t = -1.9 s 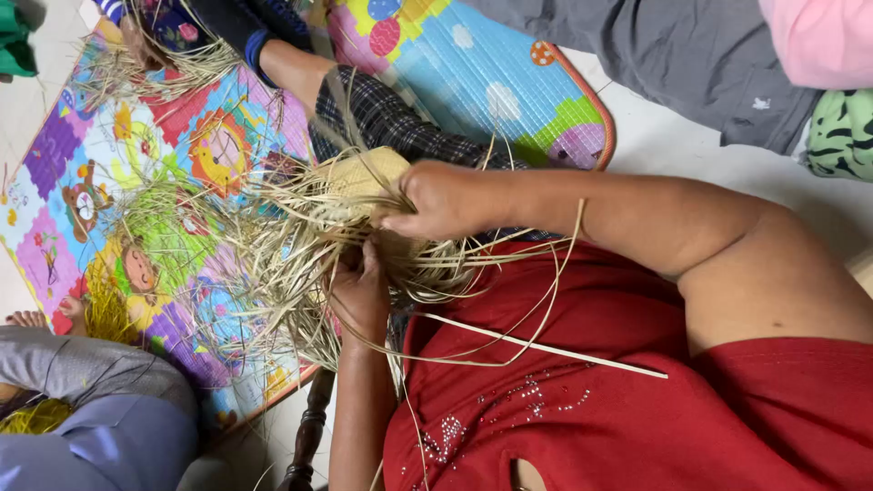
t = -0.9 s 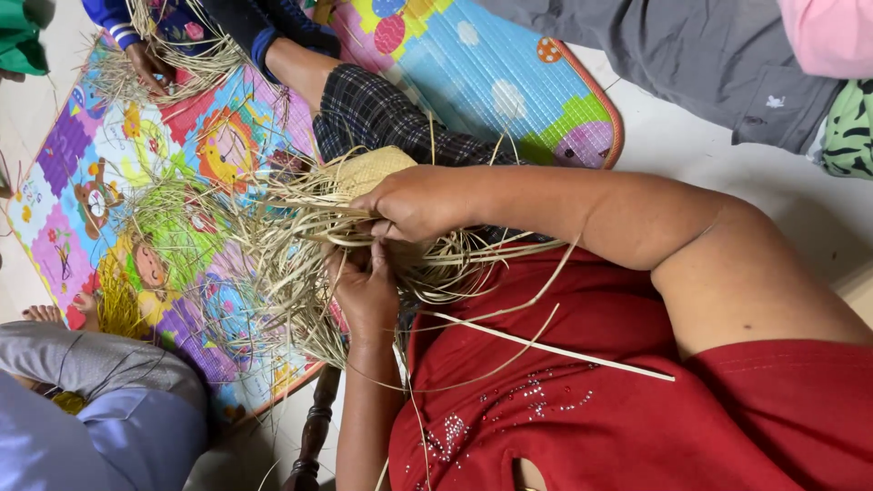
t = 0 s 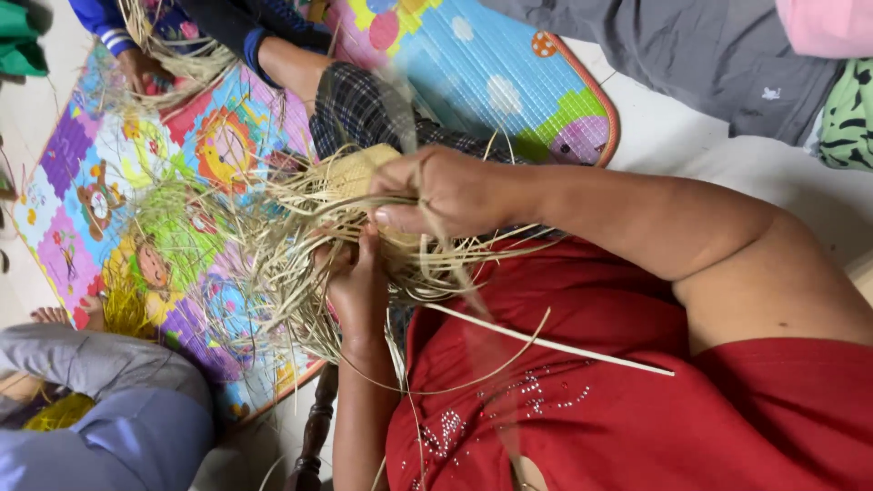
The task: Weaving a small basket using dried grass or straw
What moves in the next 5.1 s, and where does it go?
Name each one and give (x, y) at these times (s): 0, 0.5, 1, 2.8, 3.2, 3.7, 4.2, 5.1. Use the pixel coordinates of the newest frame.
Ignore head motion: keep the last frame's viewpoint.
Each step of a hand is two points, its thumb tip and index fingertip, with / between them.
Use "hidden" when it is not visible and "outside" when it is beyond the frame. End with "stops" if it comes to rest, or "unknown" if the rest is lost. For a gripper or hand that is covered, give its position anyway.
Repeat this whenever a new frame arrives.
partly woven straw basket: (360, 200) (361, 198) (363, 197) (372, 210) (359, 207) (358, 201) (376, 219) (364, 202)
left hand: (373, 235)/(342, 237) (376, 227)/(361, 238) (378, 227)/(342, 221) (368, 209)/(343, 206) (370, 218)/(345, 216) (361, 209)/(345, 220) (383, 258)/(363, 261) (375, 246)/(379, 230)
right hand: (385, 218)/(383, 224) (384, 220)/(388, 227) (395, 213)/(398, 208) (482, 121)/(519, 77) (385, 208)/(360, 198) (377, 197)/(367, 194) (383, 331)/(393, 325) (369, 237)/(361, 231)

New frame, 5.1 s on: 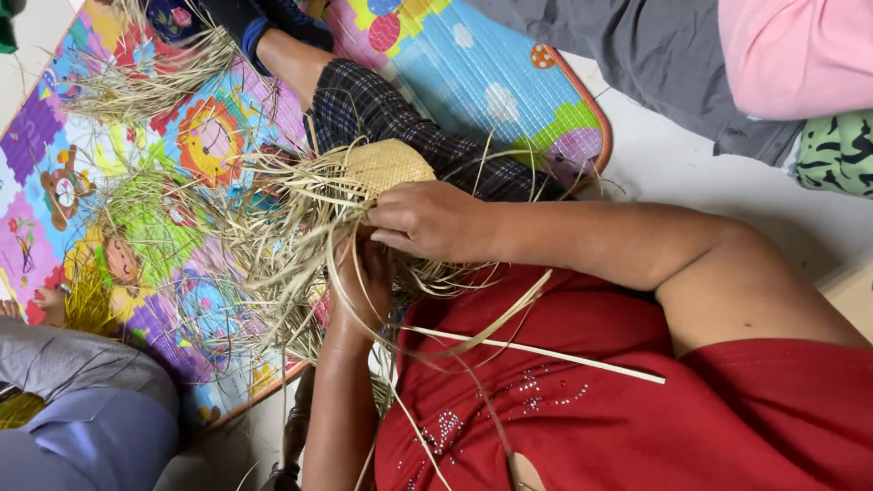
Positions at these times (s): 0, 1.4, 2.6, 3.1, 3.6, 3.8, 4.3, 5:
left hand: (378, 240)/(381, 224) (371, 240)/(362, 245) (378, 246)/(365, 234) (369, 234)/(364, 229) (371, 231)/(369, 243) (365, 235)/(361, 237) (387, 238)/(369, 217) (375, 226)/(372, 228)
right hand: (377, 228)/(368, 223) (392, 245)/(398, 248) (379, 227)/(361, 225) (392, 246)/(385, 251) (400, 232)/(402, 239) (404, 235)/(404, 240) (372, 215)/(366, 218) (393, 219)/(390, 229)

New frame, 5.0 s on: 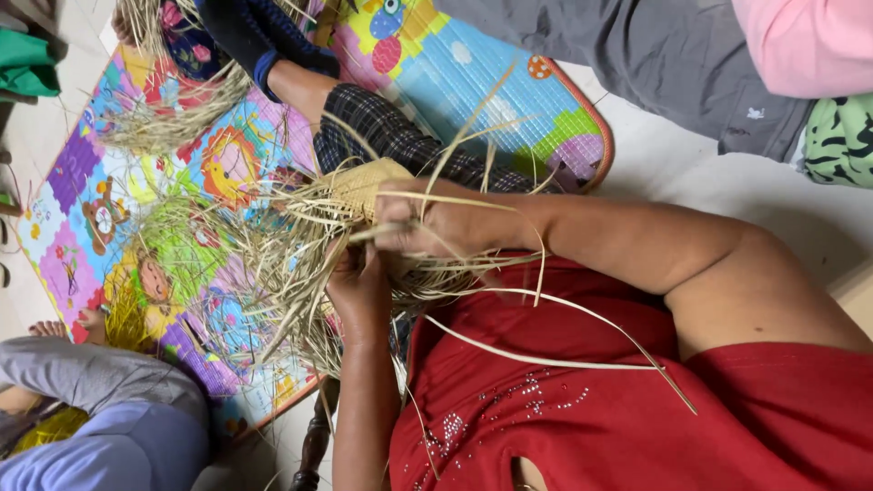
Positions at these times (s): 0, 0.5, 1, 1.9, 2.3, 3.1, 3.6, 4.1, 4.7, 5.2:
left hand: (376, 236)/(373, 238) (373, 239)/(359, 231) (384, 235)/(386, 239) (379, 238)/(385, 246) (375, 238)/(366, 226) (371, 228)/(374, 232) (371, 226)/(366, 226) (370, 224)/(365, 226) (375, 234)/(367, 239) (356, 226)/(344, 221)
right hand: (385, 230)/(385, 239) (387, 244)/(393, 241) (390, 243)/(394, 243) (405, 247)/(407, 253) (348, 224)/(347, 235) (385, 223)/(395, 228) (396, 218)/(409, 240) (401, 229)/(397, 236) (375, 215)/(378, 223) unknown

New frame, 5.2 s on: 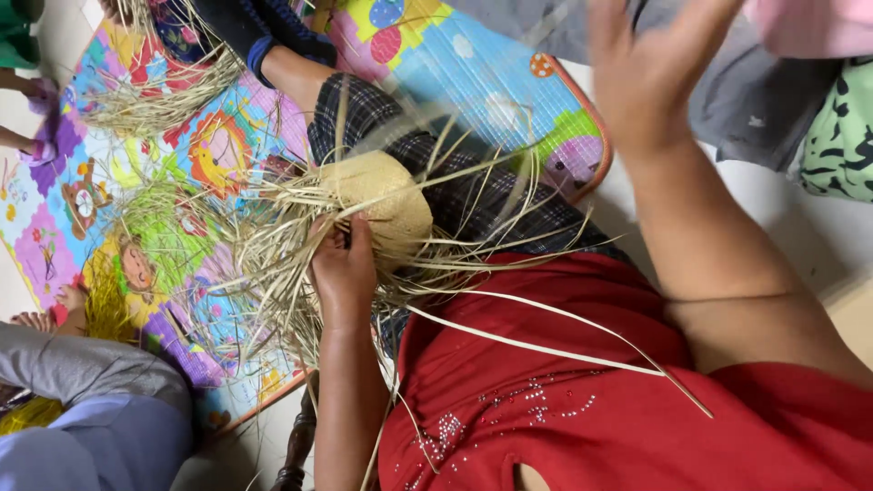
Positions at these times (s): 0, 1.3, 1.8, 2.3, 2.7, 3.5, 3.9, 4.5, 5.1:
left hand: (357, 219)/(345, 213) (364, 220)/(360, 213) (371, 208)/(355, 218) (388, 257)/(381, 254) (373, 249)/(372, 239) (382, 250)/(386, 246) (376, 242)/(382, 239) (376, 241)/(378, 238) (375, 244)/(362, 241)

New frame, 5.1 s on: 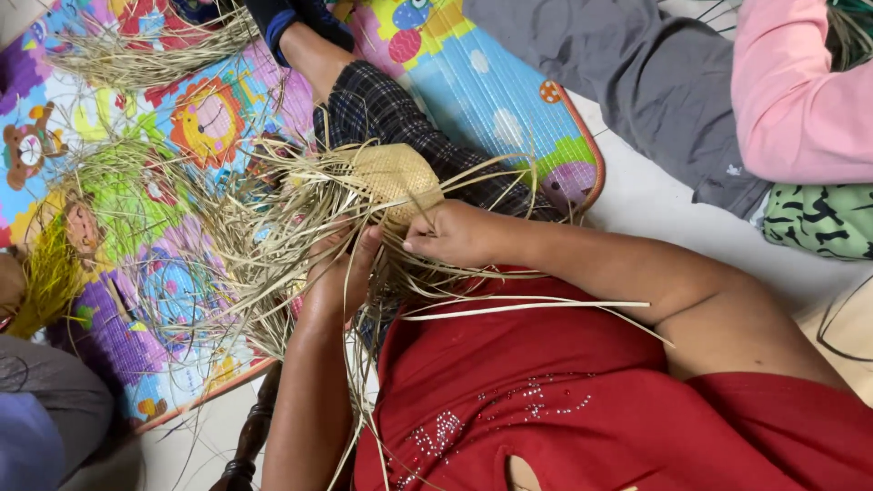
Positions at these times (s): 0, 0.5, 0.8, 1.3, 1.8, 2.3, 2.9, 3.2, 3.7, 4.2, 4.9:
left hand: (379, 231)/(360, 228) (388, 234)/(387, 243) (387, 233)/(393, 240) (387, 237)/(393, 236) (380, 221)/(381, 239) (376, 225)/(380, 238) (383, 220)/(367, 225) (370, 232)/(364, 219) (368, 223)/(362, 222) (375, 224)/(364, 223) (386, 223)/(374, 221)
right hand: (420, 246)/(419, 253) (395, 228)/(380, 228) (406, 232)/(388, 229) (382, 222)/(379, 223) (414, 211)/(413, 223) (399, 227)/(390, 231) (397, 224)/(384, 214) (375, 214)/(360, 199) (400, 222)/(385, 209) (411, 238)/(401, 236) (381, 222)/(375, 221)

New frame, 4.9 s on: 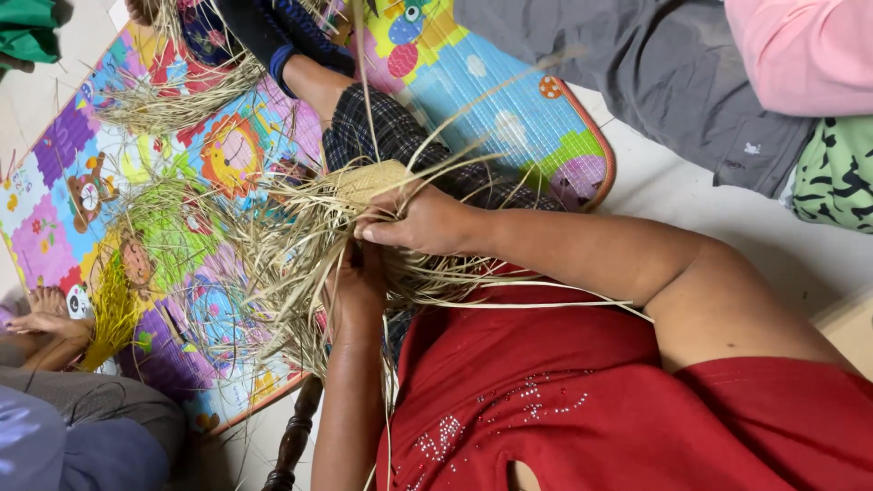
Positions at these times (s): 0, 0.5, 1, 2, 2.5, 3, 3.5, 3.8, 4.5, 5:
partly woven straw basket: (367, 210) (363, 212) (369, 208) (370, 208) (384, 216) (384, 216) (376, 215) stops
left hand: (382, 235)/(372, 233) (366, 214)/(341, 227) (363, 215)/(351, 219) (371, 231)/(355, 219) (372, 258)/(366, 261) (366, 267)/(355, 274) (352, 248)/(373, 265) (348, 245)/(357, 237) (360, 250)/(365, 235) (366, 251)/(371, 236)
right hand: (368, 237)/(364, 236) (387, 242)/(379, 238) outside/(860, 12) (379, 240)/(376, 240) (354, 393)/(356, 400) (378, 441)/(373, 442) (379, 291)/(384, 295) (373, 221)/(370, 226) (359, 237)/(358, 233) (370, 227)/(365, 224)

